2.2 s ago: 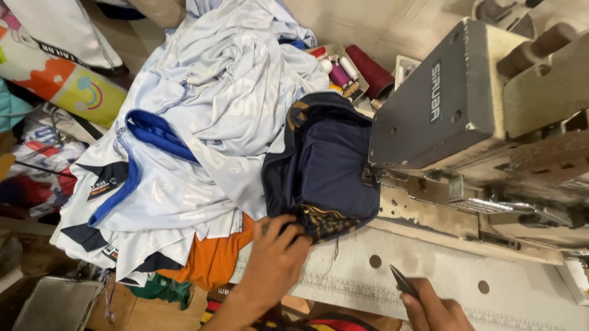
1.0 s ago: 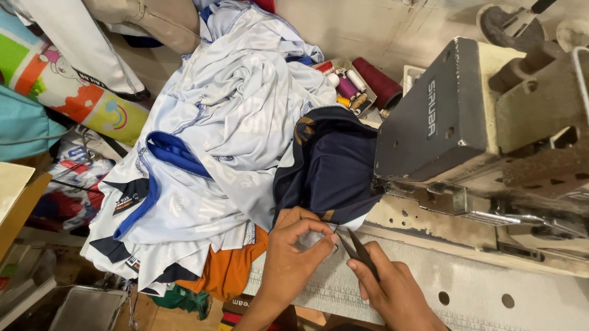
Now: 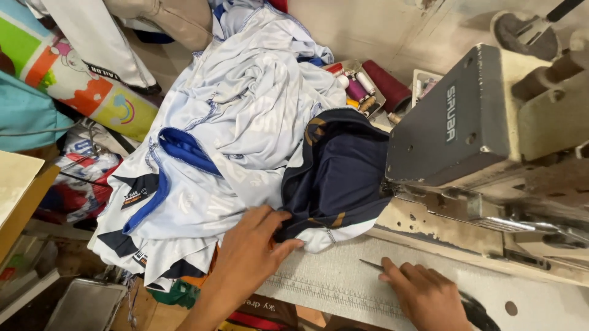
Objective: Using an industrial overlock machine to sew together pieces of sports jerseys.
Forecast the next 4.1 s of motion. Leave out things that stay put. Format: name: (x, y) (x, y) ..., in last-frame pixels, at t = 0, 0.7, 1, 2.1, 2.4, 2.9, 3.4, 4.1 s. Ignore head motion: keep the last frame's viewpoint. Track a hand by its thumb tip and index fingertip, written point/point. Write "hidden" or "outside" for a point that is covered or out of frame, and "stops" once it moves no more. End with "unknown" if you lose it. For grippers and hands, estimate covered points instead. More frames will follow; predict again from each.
navy and gold jersey with pale inside: (304, 179) (311, 197) (311, 200) (314, 191) (317, 183) (317, 180) (316, 171) (315, 163)
left hand: (302, 243)/(288, 218) (345, 326)/(326, 315) (382, 300)/(352, 298) (377, 171)/(388, 150) (381, 154)/(392, 134) (383, 142)/(390, 120) (381, 132)/(386, 113) (378, 120)/(381, 102)
right hand: (384, 274)/(386, 265) (373, 284)/(395, 256) (372, 314)/(361, 291) (363, 296)/(357, 286) (365, 278)/(362, 265) (375, 263)/(372, 253) (383, 249)/(376, 242) (385, 237)/(380, 227)

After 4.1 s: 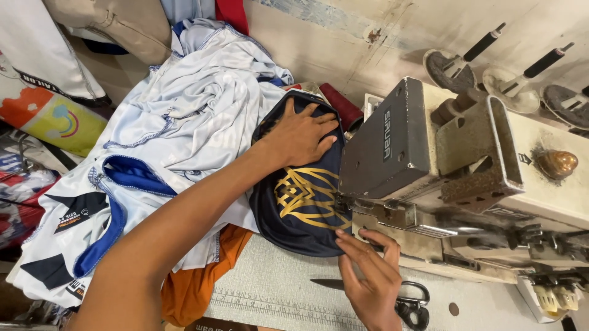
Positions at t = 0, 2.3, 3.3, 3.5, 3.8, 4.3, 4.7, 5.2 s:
black-handled tailor scissors: (396, 298) (384, 295) (342, 291) (335, 285) (315, 284) (314, 283) (343, 293) (348, 292)
navy and gold jersey with pale inside: (276, 179) (243, 190) (202, 212) (204, 218) (199, 228) (197, 228) (199, 231) (199, 233)
left hand: (335, 139)/(338, 122) (269, 109)/(256, 124) (199, 254)/(223, 239) (225, 268)/(222, 272) (243, 298)/(240, 297) (239, 301)/(239, 296) (242, 312)/(245, 301) (249, 309)/(251, 303)
right hand: (342, 249)/(337, 240) (369, 301)/(377, 275) (324, 293)/(328, 312) (313, 295)/(324, 290) (298, 302)/(320, 297) (295, 293)/(319, 292) (287, 288)/(310, 283) (295, 288)/(303, 266)

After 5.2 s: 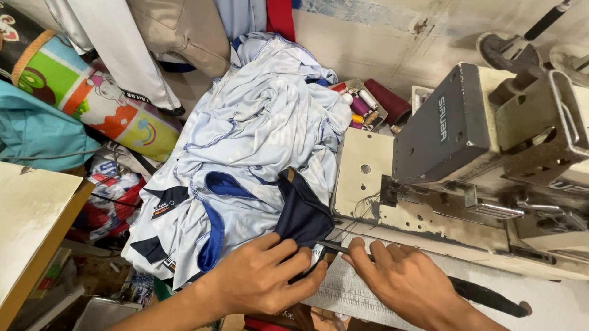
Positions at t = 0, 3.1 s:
black-handled tailor scissors: (405, 271) (467, 277)
right hand: (353, 265)/(360, 245) outside

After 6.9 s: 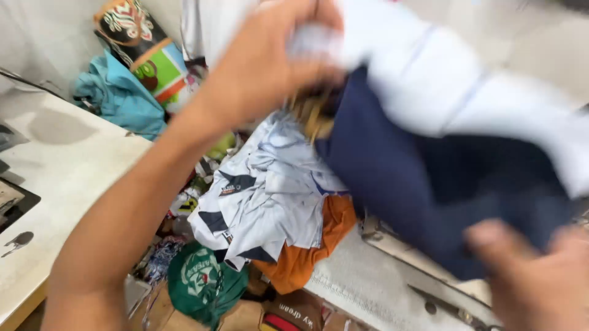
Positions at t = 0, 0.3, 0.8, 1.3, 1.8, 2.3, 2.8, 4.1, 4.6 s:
navy and gold jersey with pale inside and blue trim: (433, 129) (320, 191) (314, 183) (320, 194) (318, 197) (316, 201) (314, 200) (314, 190) (335, 177)
left hand: (292, 66)/(287, 63) (290, 242)/(290, 231) (313, 256)/(299, 235) (311, 287)/(301, 254) (337, 276)/(346, 258) (299, 282)/(307, 279) (294, 284)/(307, 277) (299, 278)/(308, 265) (283, 258)/(297, 256)
right hand: (464, 179)/(483, 164) (398, 316)/(407, 291) (338, 297)/(336, 276) (387, 311)/(372, 293) (353, 317)/(348, 297) (347, 312)/(348, 295) (347, 296)/(347, 287) (335, 286)/(335, 278) (355, 273)/(350, 277)

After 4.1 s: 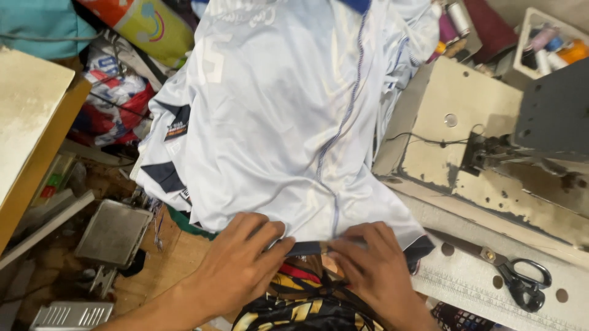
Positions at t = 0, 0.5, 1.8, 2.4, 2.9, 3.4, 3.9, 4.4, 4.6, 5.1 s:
navy and gold jersey with pale inside and blue trim: (290, 129) (301, 119) (341, 113) (353, 114) (348, 107) (357, 96) (358, 99) (353, 98) (353, 95) (361, 94)
left hand: (279, 254)/(290, 239) (249, 244)/(271, 232) (457, 154)/(475, 149) (503, 165)/(516, 138) (504, 169)/(516, 136) (505, 142)/(515, 128) (509, 141)/(517, 126) (512, 137)/(523, 122) (510, 129)/(522, 116) (519, 99)/(558, 72)
right hand: (330, 256)/(330, 244) (357, 258)/(350, 258) (448, 220)/(432, 212) (476, 225)/(454, 209) (474, 225)/(468, 244) (462, 214)/(443, 202) (458, 223)/(433, 209) (438, 231)/(410, 237) (437, 228)/(430, 251) (440, 224)/(441, 241)

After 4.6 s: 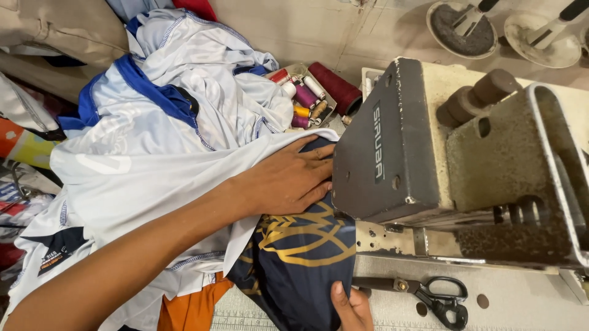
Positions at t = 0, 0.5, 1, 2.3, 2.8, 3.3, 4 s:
navy and gold jersey with pale inside and blue trim: (207, 184) (215, 182) (201, 204) (162, 271) (195, 233) (208, 208) (192, 217)
left hand: (332, 186)/(345, 169) (332, 159)/(354, 131) (248, 330)/(245, 325) outside (325, 241)/(328, 210) (326, 203)/(331, 180) (306, 167)/(314, 137)
right hand: (333, 279)/(333, 304) (335, 273)/(338, 291) (344, 298)/(330, 271) outside unknown

